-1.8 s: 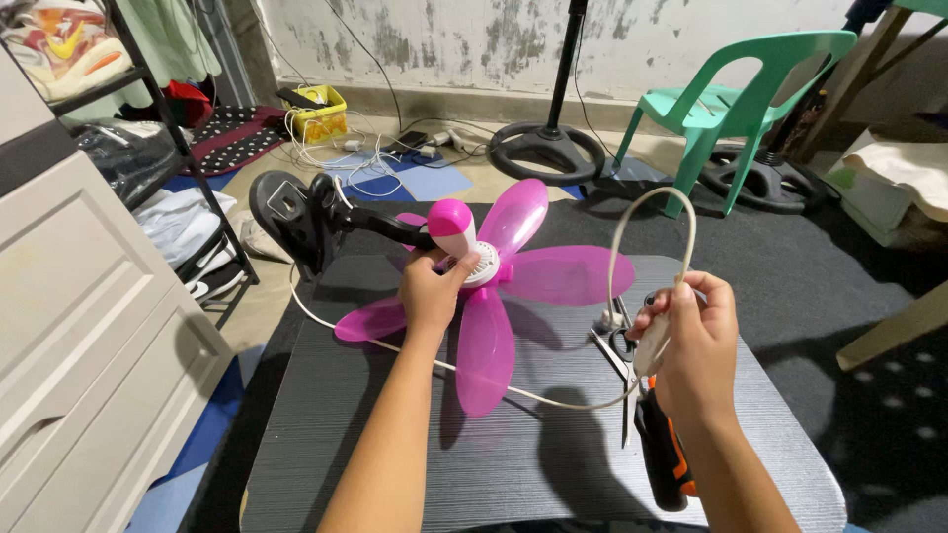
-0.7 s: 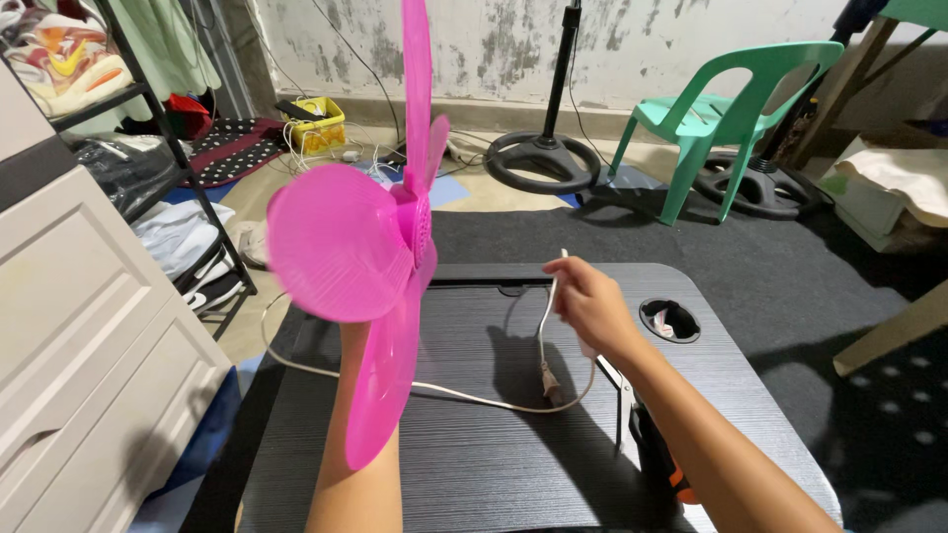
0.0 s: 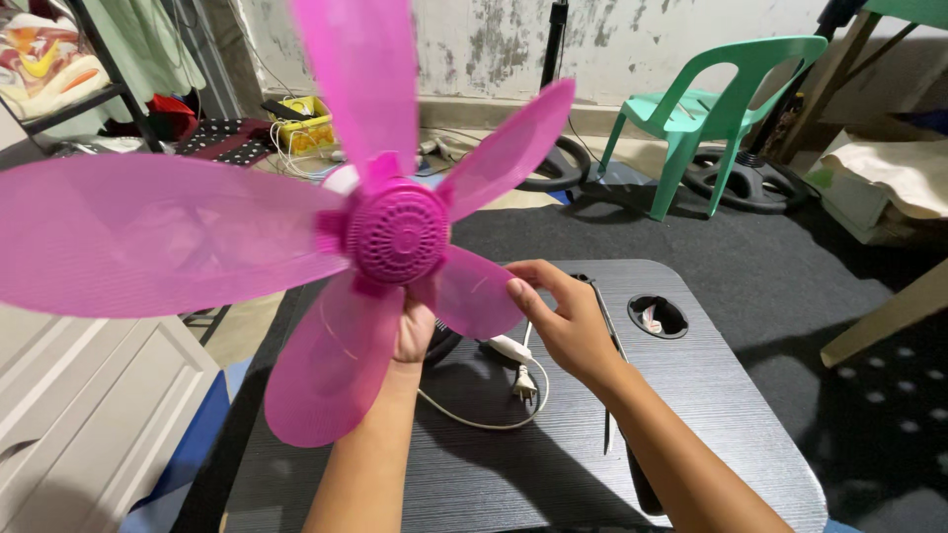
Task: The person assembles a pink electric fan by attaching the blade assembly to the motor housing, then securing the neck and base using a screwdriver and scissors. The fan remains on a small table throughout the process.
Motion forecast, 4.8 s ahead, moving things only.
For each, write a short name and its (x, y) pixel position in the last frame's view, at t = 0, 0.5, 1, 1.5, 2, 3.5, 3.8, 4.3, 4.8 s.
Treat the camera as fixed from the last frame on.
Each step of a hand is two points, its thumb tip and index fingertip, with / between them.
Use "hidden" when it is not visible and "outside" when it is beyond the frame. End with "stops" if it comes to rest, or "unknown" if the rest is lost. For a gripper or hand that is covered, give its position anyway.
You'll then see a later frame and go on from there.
pink clip-on electric fan: (394, 237) (324, 230) (471, 251) (502, 251) (543, 241) (506, 291) (517, 286) (507, 289) (504, 290)
left hand: (365, 264)/(372, 231) (334, 237)/(388, 213) (458, 288)/(446, 269) (488, 286)/(485, 259) (483, 278)/(484, 249) (529, 361)/(488, 305) (536, 364)/(516, 289) (548, 369)/(554, 362) (489, 290)/(470, 264)
right hand: (511, 287)/(502, 278) (494, 305)/(489, 309) (564, 347)/(551, 349) (591, 367)/(571, 365) (619, 397)/(603, 393) (540, 360)/(550, 380) (547, 371)/(566, 285) (531, 347)/(552, 307) (513, 350)/(554, 313)

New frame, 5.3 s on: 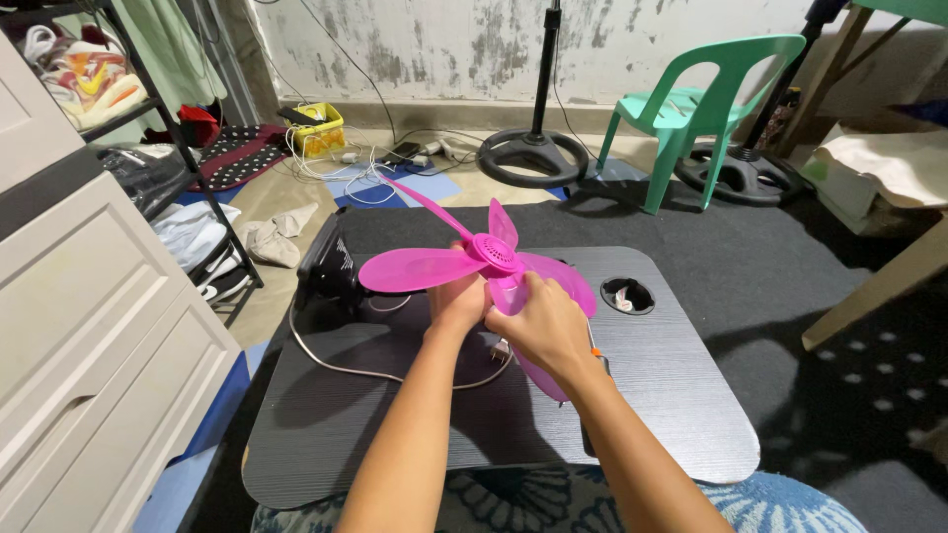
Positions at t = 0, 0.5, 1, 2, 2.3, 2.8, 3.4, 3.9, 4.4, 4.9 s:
pink clip-on electric fan: (492, 258) (491, 259) (483, 261) (488, 265) (486, 262) (491, 261) (458, 286) (471, 280) (452, 278) (472, 271)
left hand: (496, 268)/(469, 247) (501, 270)/(473, 248) (485, 274)/(466, 255) (497, 284)/(469, 254) (500, 277)/(468, 251) (501, 275)/(472, 249) (473, 301)/(450, 267) (415, 340)/(407, 297) (466, 296)/(431, 262) (476, 274)/(457, 255)
right hand: (488, 312)/(526, 275) (486, 318)/(525, 285) (488, 327)/(523, 276) (489, 330)/(525, 288) (482, 329)/(525, 282) (486, 332)/(530, 284) (489, 340)/(491, 273) (470, 314)/(507, 292) (463, 344)/(497, 298) (465, 336)/(503, 303)

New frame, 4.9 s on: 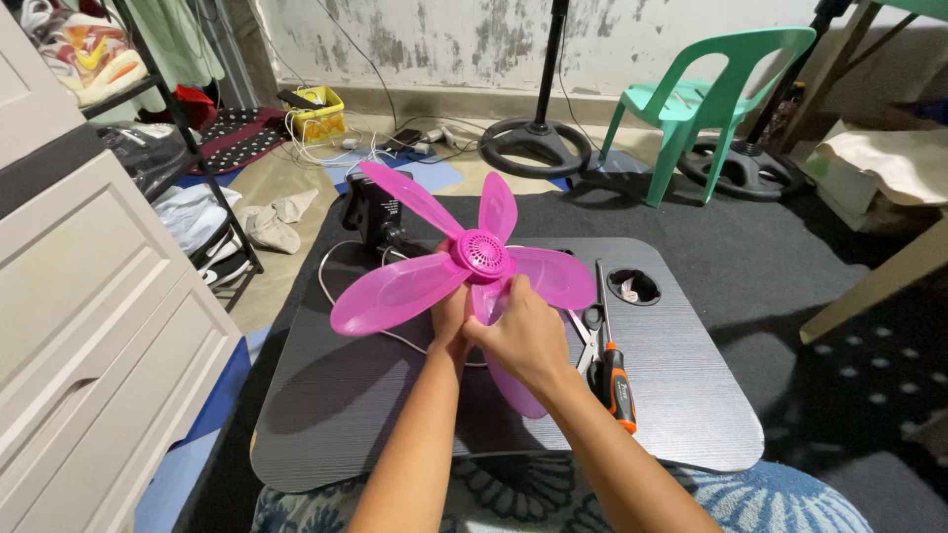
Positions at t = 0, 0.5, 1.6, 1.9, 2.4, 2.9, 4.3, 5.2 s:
pink clip-on electric fan: (478, 256) (474, 254) (473, 257) (473, 250) (433, 135) (378, 120) (412, 162) (372, 187)
orange and black screwdriver: (615, 364) (615, 364) (615, 364) (615, 364) (615, 364) (615, 364) (620, 352) (641, 454)
left hand: (482, 259)/(462, 240) (476, 258)/(455, 238) (455, 313)/(441, 280) (425, 291)/(416, 274) (474, 236)/(436, 197) (457, 203)/(475, 227) (458, 251)/(457, 259) (446, 270)/(439, 278)
right hand: (471, 321)/(510, 289) (461, 318)/(504, 286) (465, 324)/(513, 278) (478, 317)/(511, 270) (474, 197)/(497, 136) (429, 152)/(451, 86) (625, 389)/(634, 356) (668, 494)/(655, 463)

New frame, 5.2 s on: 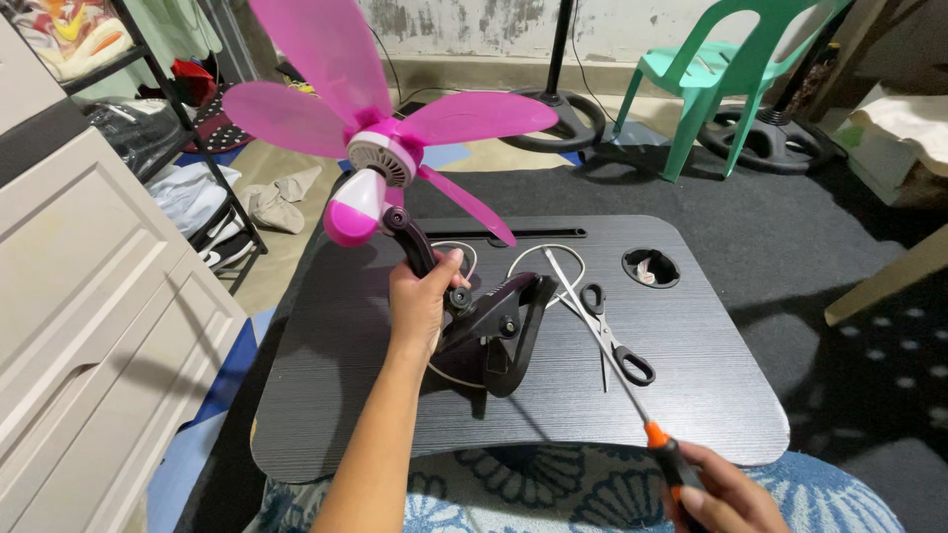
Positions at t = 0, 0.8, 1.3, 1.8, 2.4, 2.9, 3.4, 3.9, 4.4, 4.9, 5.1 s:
pink clip-on electric fan: (378, 166) (347, 167) (280, 173) (279, 151) (303, 175) (318, 189) (378, 164) (400, 165) (401, 167) (386, 175) (394, 172)
orange and black screwdriver: (662, 444) (663, 459) (634, 475) (647, 458) (671, 456) (659, 434) (587, 352) (582, 342) stops
left hand: (457, 253)/(451, 262) (422, 228)/(436, 245) (365, 205)/(382, 224) (371, 207)/(387, 227) (371, 211)/(385, 229) (395, 229)/(408, 246) (466, 242)/(457, 255) (461, 236)/(458, 254) (402, 292)/(410, 266) (385, 341)/(376, 290) (398, 326)/(387, 283)
right hand: (689, 485)/(675, 452) (678, 488)/(682, 453) (662, 486)/(656, 456) (664, 481)/(665, 456) (702, 486)/(687, 453) (639, 471)/(649, 443) (539, 363)/(562, 360) (540, 353)/(561, 354) (540, 352)/(561, 353) (549, 346)/(567, 350) (548, 351)/(567, 352)

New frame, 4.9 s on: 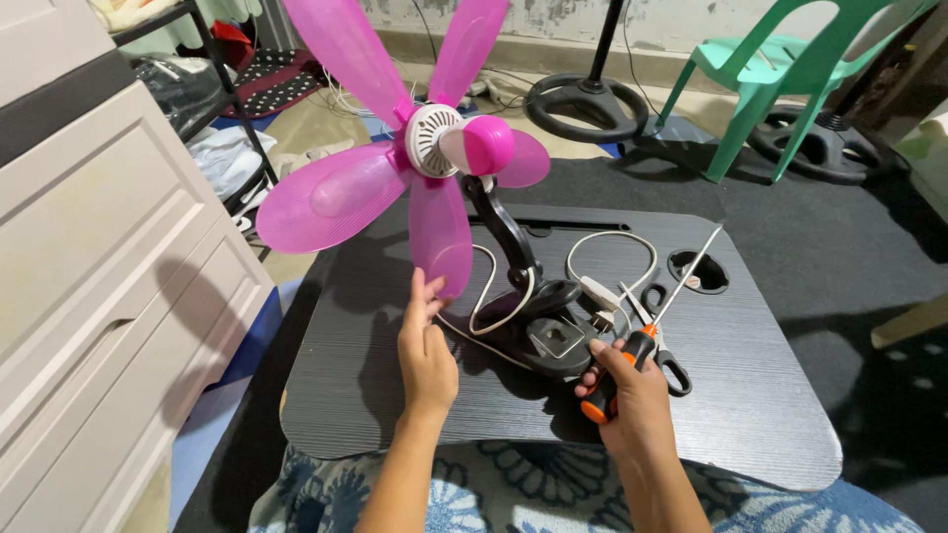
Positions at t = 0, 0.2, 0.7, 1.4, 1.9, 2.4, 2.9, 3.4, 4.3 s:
pink clip-on electric fan: (441, 151) (450, 148) (524, 146) (521, 154) (511, 155) (509, 158) (517, 149) (526, 155) (526, 152)
orange and black screwdriver: (640, 343) (641, 345) (548, 379) (565, 348) (575, 340) (583, 331) (571, 372) (555, 391) (556, 391)
left hand: (428, 322)/(422, 269) (445, 308)/(436, 264) (451, 315)/(464, 292) (465, 315)/(471, 276) (467, 307)/(474, 272) (476, 291)/(479, 269) (465, 351)/(471, 314) (479, 355)/(460, 320) (481, 339)/(463, 331)
right hand: (597, 344)/(614, 349) (595, 349)/(615, 351) (489, 385)/(520, 386) (510, 345)/(540, 353) (520, 336)/(548, 344) (527, 330)/(553, 336) (514, 383)/(541, 381) (498, 407)/(526, 400) (499, 408)/(526, 402)

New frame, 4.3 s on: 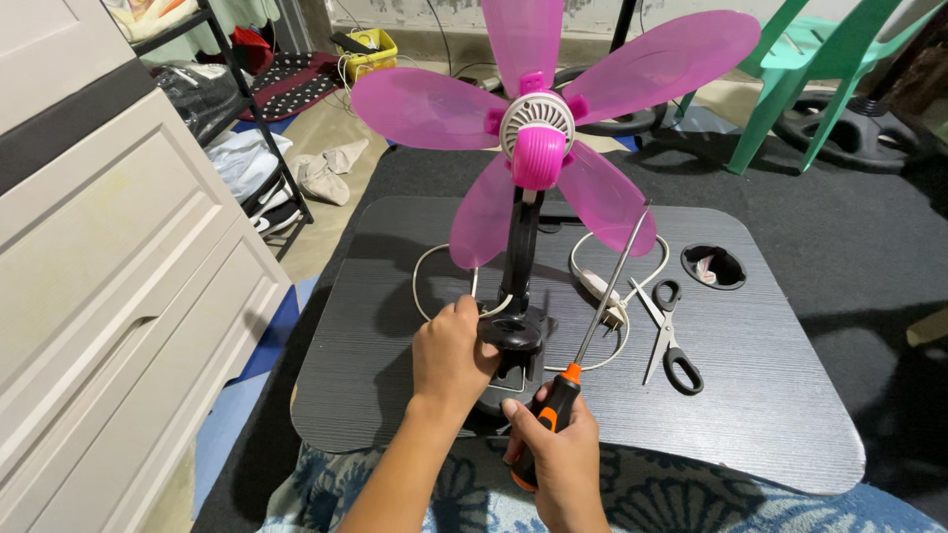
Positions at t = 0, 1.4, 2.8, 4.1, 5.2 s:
pink clip-on electric fan: (536, 145) (469, 164) (398, 247) (365, 183) (512, 116)
orange and black screwdriver: (566, 388) (681, 318) (658, 462) (742, 340) (747, 339)
left hand: (491, 334)/(473, 326) (572, 274)/(566, 236) (540, 240)/(520, 224) (497, 229)/(480, 201) (518, 243)/(513, 200)
right hand: (508, 404)/(536, 399) (633, 340)/(651, 335) (668, 489)/(674, 457) (733, 365)/(758, 326) (731, 365)/(766, 323)

